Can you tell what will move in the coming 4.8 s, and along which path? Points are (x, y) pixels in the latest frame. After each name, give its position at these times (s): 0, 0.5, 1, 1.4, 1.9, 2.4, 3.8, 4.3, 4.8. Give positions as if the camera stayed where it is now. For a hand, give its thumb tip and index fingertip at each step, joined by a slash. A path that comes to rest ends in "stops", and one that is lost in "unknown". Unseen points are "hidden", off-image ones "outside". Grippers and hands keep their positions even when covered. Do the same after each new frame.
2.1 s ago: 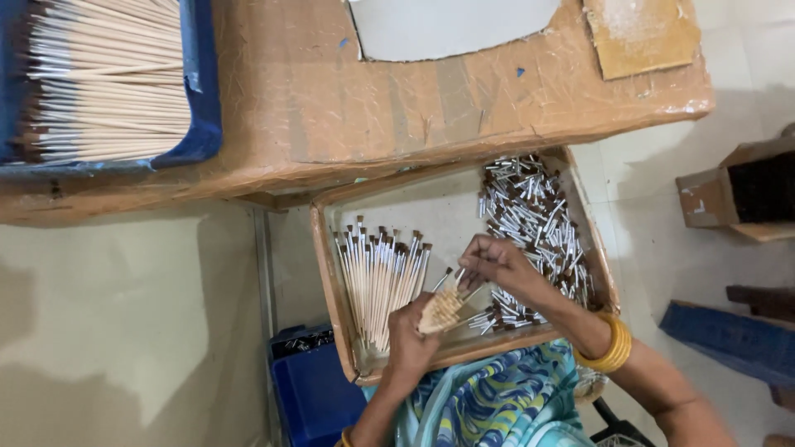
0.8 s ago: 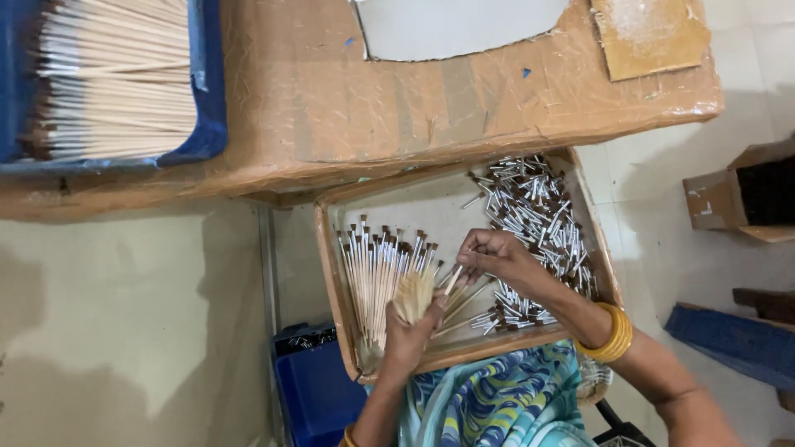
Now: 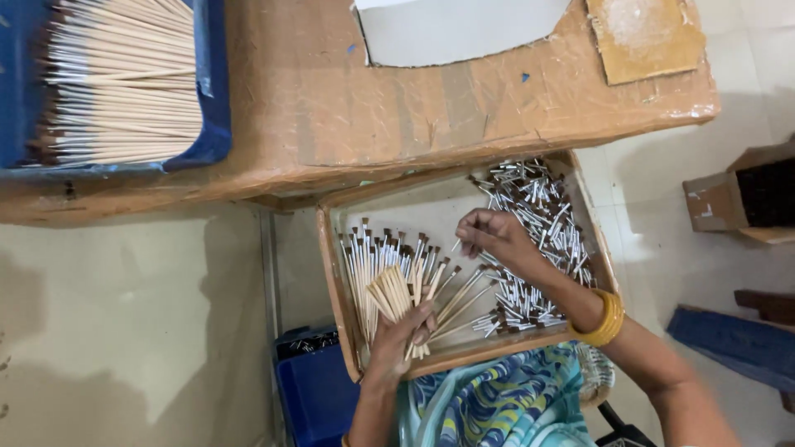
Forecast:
bundle of wooden brush handles: (397, 303) (410, 304) (414, 309) (403, 301) (417, 300) (415, 299) (408, 304) (419, 300) (404, 307)
metal ferrule with bristles: (456, 245) (470, 259) hidden hidden hidden hidden hidden hidden hidden
metal ferrule with bristles: hidden hidden hidden hidden hidden hidden (473, 235) (467, 269) hidden
left hand: (424, 306)/(429, 297) (437, 308)/(439, 297) (420, 322)/(409, 302) (430, 305)/(426, 291) (441, 300)/(447, 287) (446, 301)/(446, 290) (433, 310)/(437, 300) (450, 306)/(449, 298) (422, 316)/(423, 312)
right hand: (463, 231)/(461, 236) (473, 249)/(473, 256) (482, 200)/(484, 185) (497, 190)/(492, 177) (479, 238)/(473, 238) (474, 253)/(471, 254) (469, 226)/(471, 226) (472, 256)/(472, 261) (496, 219)/(490, 205)

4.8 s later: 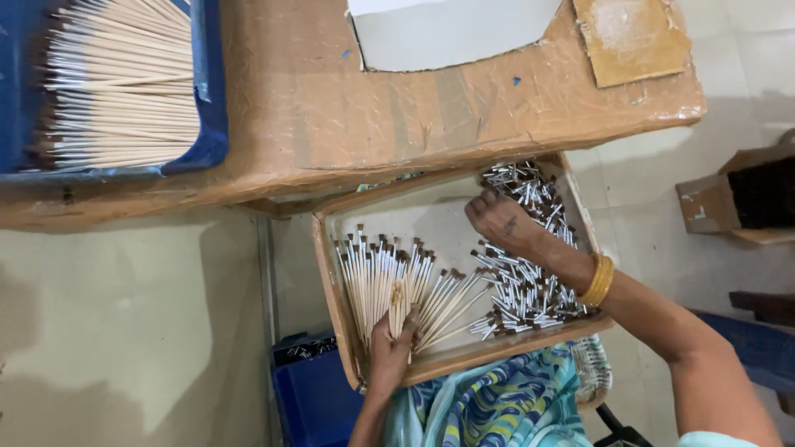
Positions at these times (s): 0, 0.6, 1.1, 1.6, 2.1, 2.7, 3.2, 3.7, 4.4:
bundle of wooden brush handles: (397, 309) (406, 311) (412, 312) (413, 308) (390, 309) (415, 311) (403, 308) (409, 311) (458, 319)
wooden paintbrush: hidden hidden hidden hidden hidden (462, 314) (446, 257) (446, 257) hidden
metal ferrule with bristles: hidden hidden hidden hidden hidden hidden (480, 257) (474, 270) (452, 283)
left hand: (415, 318)/(417, 314) (430, 314)/(436, 301) (441, 318)/(438, 312) (440, 314)/(445, 314) (385, 324)/(375, 291) (415, 327)/(413, 307) (431, 313)/(432, 297) (439, 314)/(442, 303) (442, 333)/(455, 304)
right hand: (486, 219)/(480, 206) (467, 253)/(465, 257) (464, 268)/(466, 271) (462, 276)/(465, 291) (528, 254)/(528, 260) (503, 282)/(493, 269) (480, 252)/(477, 250) (476, 256)/(476, 262) (471, 249)/(451, 241)

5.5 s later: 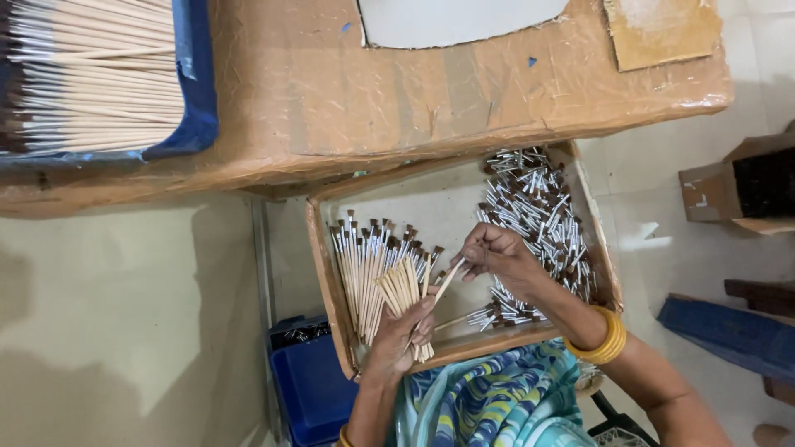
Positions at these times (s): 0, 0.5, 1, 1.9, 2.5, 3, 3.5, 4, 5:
metal ferrule with bristles: hidden hidden hidden hidden (461, 239) (462, 262) hidden hidden hidden
left hand: (428, 303)/(435, 291) (410, 311)/(410, 294) (421, 303)/(426, 286) (408, 313)/(409, 298) (425, 296)/(432, 283) (435, 300)/(438, 290) (409, 311)/(412, 296) (427, 302)/(434, 293) (422, 302)/(421, 285)
right hand: (470, 247)/(467, 252) (479, 235)/(481, 224) (464, 237)/(460, 238) (482, 207)/(483, 195) (464, 232)/(461, 233) (465, 251)/(466, 255) (494, 221)/(488, 206) (469, 239)/(466, 239) (455, 224)/(453, 217)

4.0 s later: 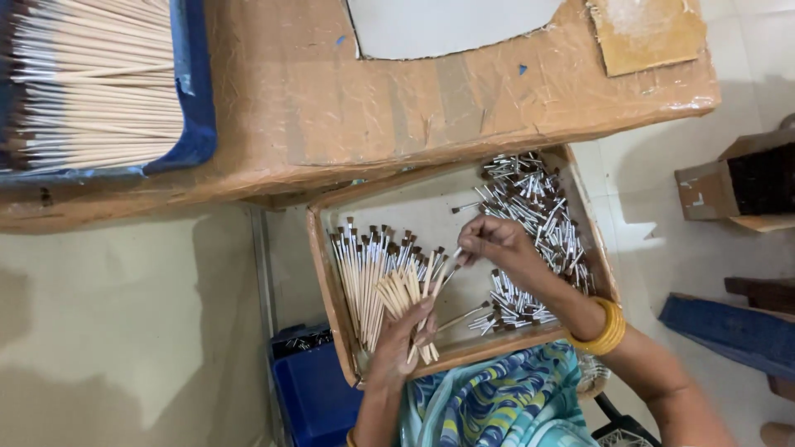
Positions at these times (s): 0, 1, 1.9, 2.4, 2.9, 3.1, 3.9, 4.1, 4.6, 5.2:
bundle of wooden brush handles: (404, 304) (393, 304) (411, 303) (423, 309) (401, 293) (395, 289) (410, 287) (407, 287) (413, 287) (410, 297)
metal ferrule with bristles: hidden (452, 226) (455, 255) (459, 248) hidden hidden hidden hidden hidden hidden
left hand: (426, 303)/(433, 295) (421, 304)/(420, 287) (437, 301)/(441, 293) (437, 309)/(440, 295) (402, 300)/(392, 279) (415, 288)/(420, 283) (420, 294)/(419, 282) (418, 292)/(421, 280) (420, 301)/(418, 284) (401, 316)/(396, 292)
right hand: (467, 241)/(463, 241) (452, 227)/(451, 220) (457, 248)/(453, 253) (456, 267)/(449, 260) (527, 201)/(517, 195) (582, 146)/(576, 131) (618, 100)/(600, 68) (582, 138)/(580, 94) (566, 177)/(573, 137) (533, 203)/(518, 194)

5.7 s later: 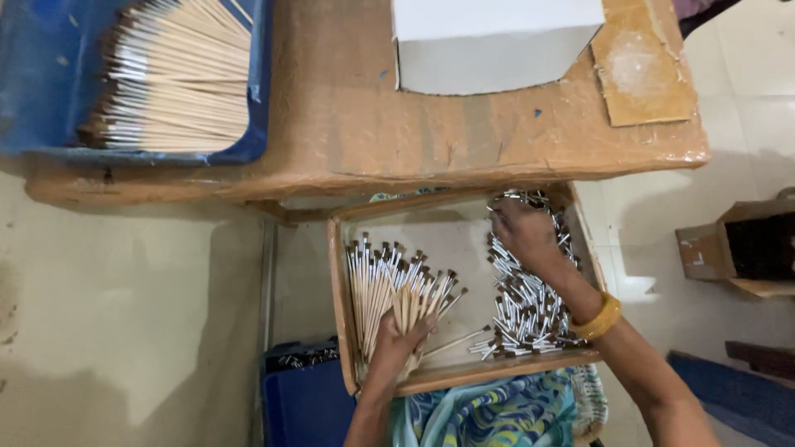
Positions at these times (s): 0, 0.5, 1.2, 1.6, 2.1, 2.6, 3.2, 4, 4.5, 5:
bundle of wooden brush handles: (407, 315) (426, 315) (400, 320) (424, 319) (442, 330) (415, 328) (425, 322) (400, 324) (420, 319) (425, 332)
metal ferrule with bristles: hidden hidden hidden (468, 281) (461, 300) hidden hidden hidden hidden hidden
left hand: (432, 317)/(431, 311) (446, 316)/(450, 308) (416, 320)/(419, 327) (442, 322)/(457, 315) (441, 338)/(446, 315) (420, 338)/(420, 323) (444, 322)/(452, 311) (412, 331)/(418, 321) (440, 323)/(447, 313) (418, 344)/(420, 310)
right hand: (493, 216)/(497, 208) (486, 264)/(484, 269) (482, 223)/(484, 213) (476, 268)/(470, 274) (466, 288)/(463, 295) (504, 225)/(498, 217) (483, 271)/(478, 276) (491, 229)/(485, 217) (479, 268)/(477, 273) (485, 238)/(485, 224)

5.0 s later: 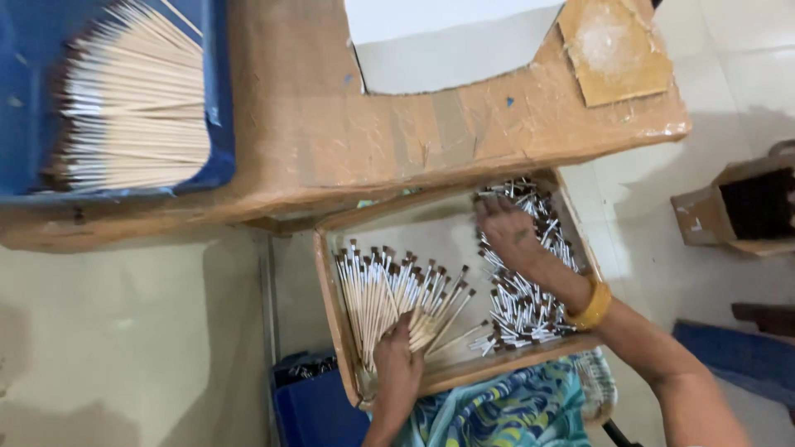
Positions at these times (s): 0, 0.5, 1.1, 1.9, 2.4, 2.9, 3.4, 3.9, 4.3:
bundle of wooden brush handles: (420, 330) (423, 313) (422, 317) (448, 335) (396, 322) (416, 325) (445, 329) (400, 327) (422, 316)
metal ferrule with bristles: hidden hidden (475, 258) (462, 306) hidden hidden hidden hidden hidden
metal ferrule with bristles: hidden hidden hidden hidden (441, 262) (468, 275) (459, 291) hidden hidden
left hand: (414, 343)/(413, 308) (434, 326)/(436, 322) (441, 321)/(443, 312) (440, 345)/(444, 323) (413, 325)/(412, 309) (435, 321)/(446, 306) (435, 344)/(436, 309) (411, 332)/(419, 321) (440, 322)/(447, 311)
right hand: (476, 229)/(474, 214) (498, 214)/(487, 204) (480, 249)/(477, 247) (464, 293)/(466, 297) (450, 274)/(445, 262) (478, 260)/(470, 263) (465, 277)/(463, 283) (485, 218)/(468, 204) (478, 261)/(476, 265)

